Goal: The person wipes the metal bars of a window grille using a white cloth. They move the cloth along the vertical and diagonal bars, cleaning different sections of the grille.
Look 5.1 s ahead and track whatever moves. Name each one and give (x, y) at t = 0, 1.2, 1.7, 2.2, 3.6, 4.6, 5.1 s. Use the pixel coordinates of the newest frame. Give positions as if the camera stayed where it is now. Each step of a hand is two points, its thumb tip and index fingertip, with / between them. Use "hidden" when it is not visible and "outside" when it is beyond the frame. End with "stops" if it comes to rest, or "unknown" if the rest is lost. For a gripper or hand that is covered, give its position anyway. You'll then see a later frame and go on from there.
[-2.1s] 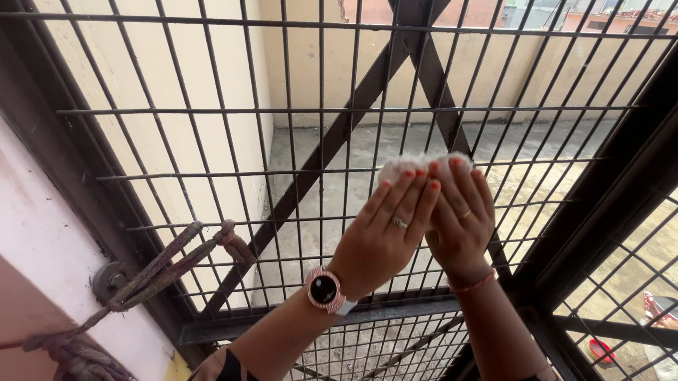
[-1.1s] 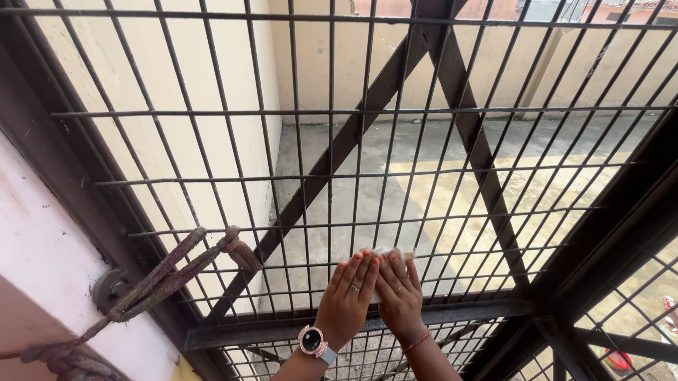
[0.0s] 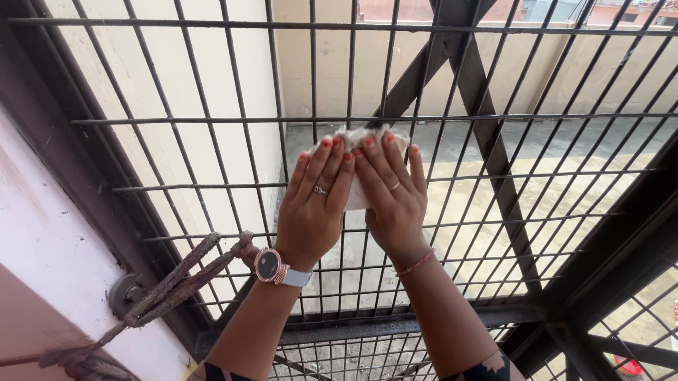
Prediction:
white cloth: (358, 164) (352, 261) (299, 119) (303, 246) (274, 239) (249, 140) (412, 168)
left hand: (337, 178)/(351, 149) (336, 280)/(344, 258) (270, 141)/(290, 108) (289, 262)/(295, 240) (254, 261)/(263, 239) (257, 173)/(240, 147) (411, 194)/(413, 164)
right hand: (372, 172)/(354, 150) (360, 270)/(351, 251) (315, 128)/(294, 94) (320, 252)/(304, 234) (290, 251)/(271, 235) (263, 169)/(228, 148) (438, 179)/(415, 163)

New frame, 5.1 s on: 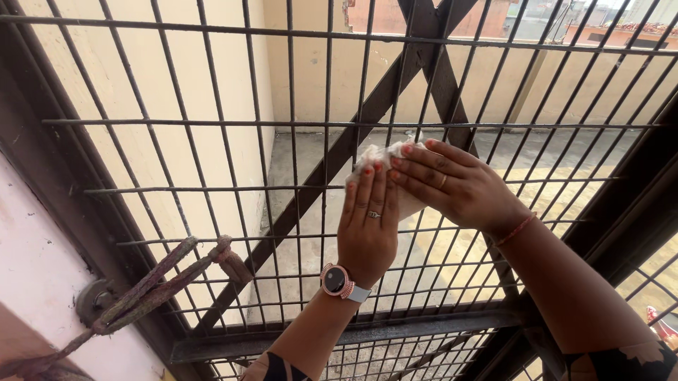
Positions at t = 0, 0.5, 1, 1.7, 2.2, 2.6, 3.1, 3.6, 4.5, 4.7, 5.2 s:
white cloth: (390, 178) (525, 181) (300, 199) (361, 219) (483, 209) (497, 229) (233, 263) (350, 266) (493, 266) (406, 283) (263, 299)
left hand: (389, 203)/(391, 174) (519, 202)/(522, 179) (302, 217)/(301, 198) (353, 244)/(360, 219) (476, 233)/(480, 213) (488, 246)/(494, 228) (240, 286)/(230, 268) (352, 287)/(352, 263) (479, 286)/(490, 266) (391, 306)/(403, 289) (268, 322)/(265, 304)
right hand: (414, 189)/(392, 173) (546, 192)/(524, 175) (323, 211)/(299, 200) (382, 233)/(359, 220) (498, 227)/(483, 206) (512, 241)/(493, 221) (252, 285)/(222, 275) (370, 274)/(348, 263) (505, 283)/(492, 257) (424, 299)/(410, 283) (283, 313)/(262, 301)

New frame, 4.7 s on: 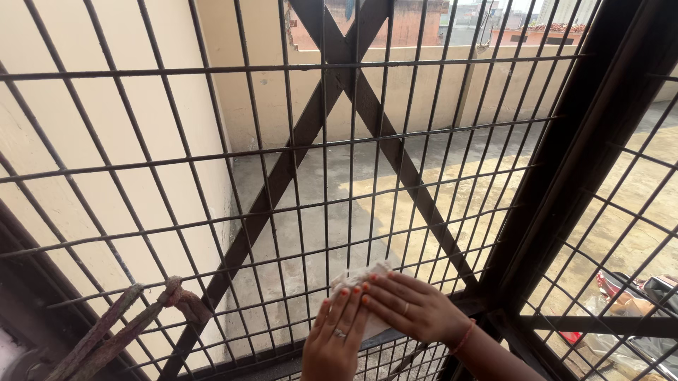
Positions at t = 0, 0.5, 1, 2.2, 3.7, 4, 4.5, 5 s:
white cloth: (363, 296) (223, 339) (369, 302) (433, 170) (402, 188) (381, 276) (373, 325) (318, 132)
left hand: (354, 322)/(363, 302) (234, 363)/(229, 344) (368, 324)/(370, 303) (435, 201)/(436, 173) (391, 220)/(398, 193) (374, 302)/(380, 279) (372, 336)/(376, 317) (310, 164)/(316, 133)
right hand: (380, 309)/(363, 296) (241, 351)/(217, 343) (389, 311)/(370, 300) (440, 186)/(436, 170) (405, 197)/(400, 183) (390, 284)/(383, 271) (381, 323)/(373, 311) (329, 145)/(315, 128)

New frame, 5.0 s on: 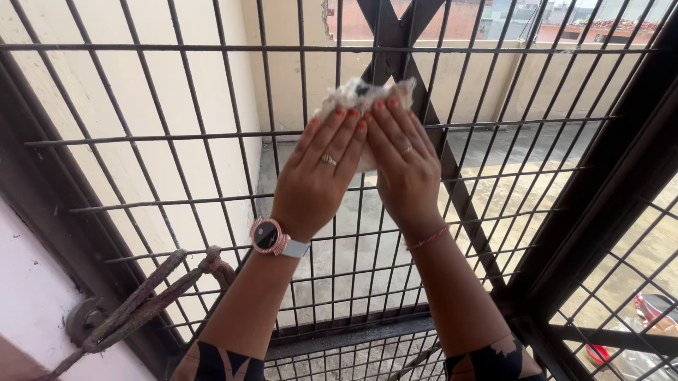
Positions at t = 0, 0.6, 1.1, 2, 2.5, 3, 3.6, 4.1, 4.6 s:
white cloth: (366, 122) (347, 310) (302, 233) (272, 324) (286, 305) (345, 150) (345, 305) (369, 281) (415, 162)
left hand: (354, 153)/(364, 123) (338, 337)/(342, 318) (290, 251)/(299, 242) (271, 340)/(272, 318) (285, 321)/(288, 300) (340, 176)/(348, 146) (338, 324)/(343, 304) (373, 295)/(375, 271) (409, 189)/(417, 162)
right hand: (375, 135)/(363, 118) (359, 321)/(348, 309) (307, 255)/(302, 234) (286, 336)/(274, 324) (311, 320)/(292, 303) (366, 152)/(348, 127) (362, 312)/(349, 295) (380, 285)/(374, 264) (425, 173)/(417, 155)

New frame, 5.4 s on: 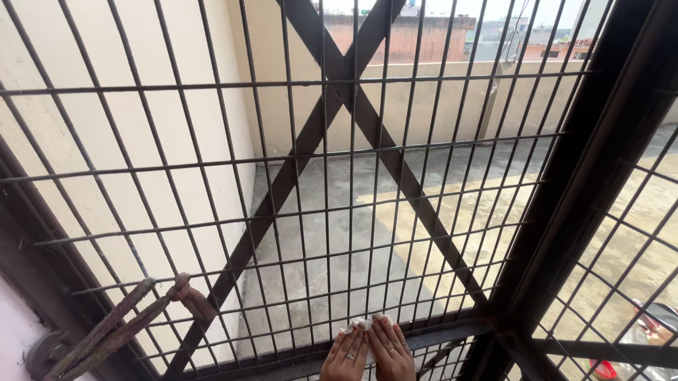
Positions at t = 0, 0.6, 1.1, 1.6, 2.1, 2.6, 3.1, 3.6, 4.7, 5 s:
white cloth: (367, 332) (453, 113) (425, 248) (402, 334) (497, 119) (467, 231) (435, 327) (461, 283) (415, 289) (449, 254)
left hand: (364, 345)/(366, 326) (442, 134)/(450, 103) (415, 275)/(422, 253) (396, 356)/(402, 336) (492, 146)/(508, 116) (458, 254)/(468, 233) (427, 343)/(433, 324) (459, 307)/(462, 291) (412, 313)/(418, 297) (440, 275)/(449, 254)
right hand: (379, 335)/(369, 319) (465, 118)/(456, 100) (427, 262)/(425, 247) (414, 349)/(405, 331) (513, 127)/(511, 109) (477, 249)/(471, 229) (449, 347)/(442, 318) (457, 302)/(466, 284) (437, 310)/(430, 290) (442, 285)/(452, 257)

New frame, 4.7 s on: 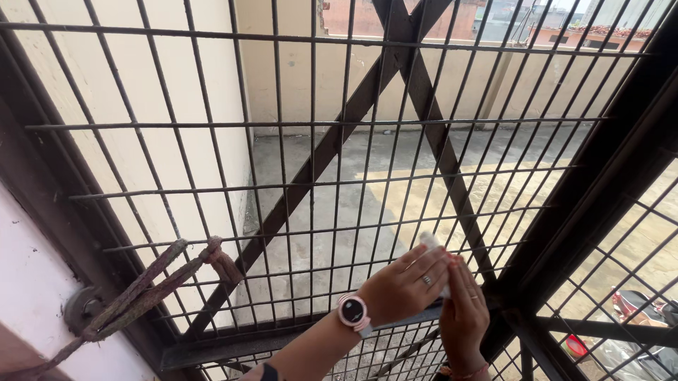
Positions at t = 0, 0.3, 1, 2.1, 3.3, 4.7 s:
white cloth: (436, 262) (470, 230) (245, 278) (377, 214) (349, 167) (245, 129)
left hand: (433, 285)/(440, 270) (462, 249)/(472, 230) (230, 300)/(240, 279) (355, 237)/(368, 221) (350, 199)/(355, 172) (221, 169)/(239, 132)
right hand: (455, 283)/(451, 264) (460, 259)/(473, 232) (259, 299)/(243, 277) (374, 239)/(374, 216) (376, 183)/(354, 167) (276, 164)/(245, 127)

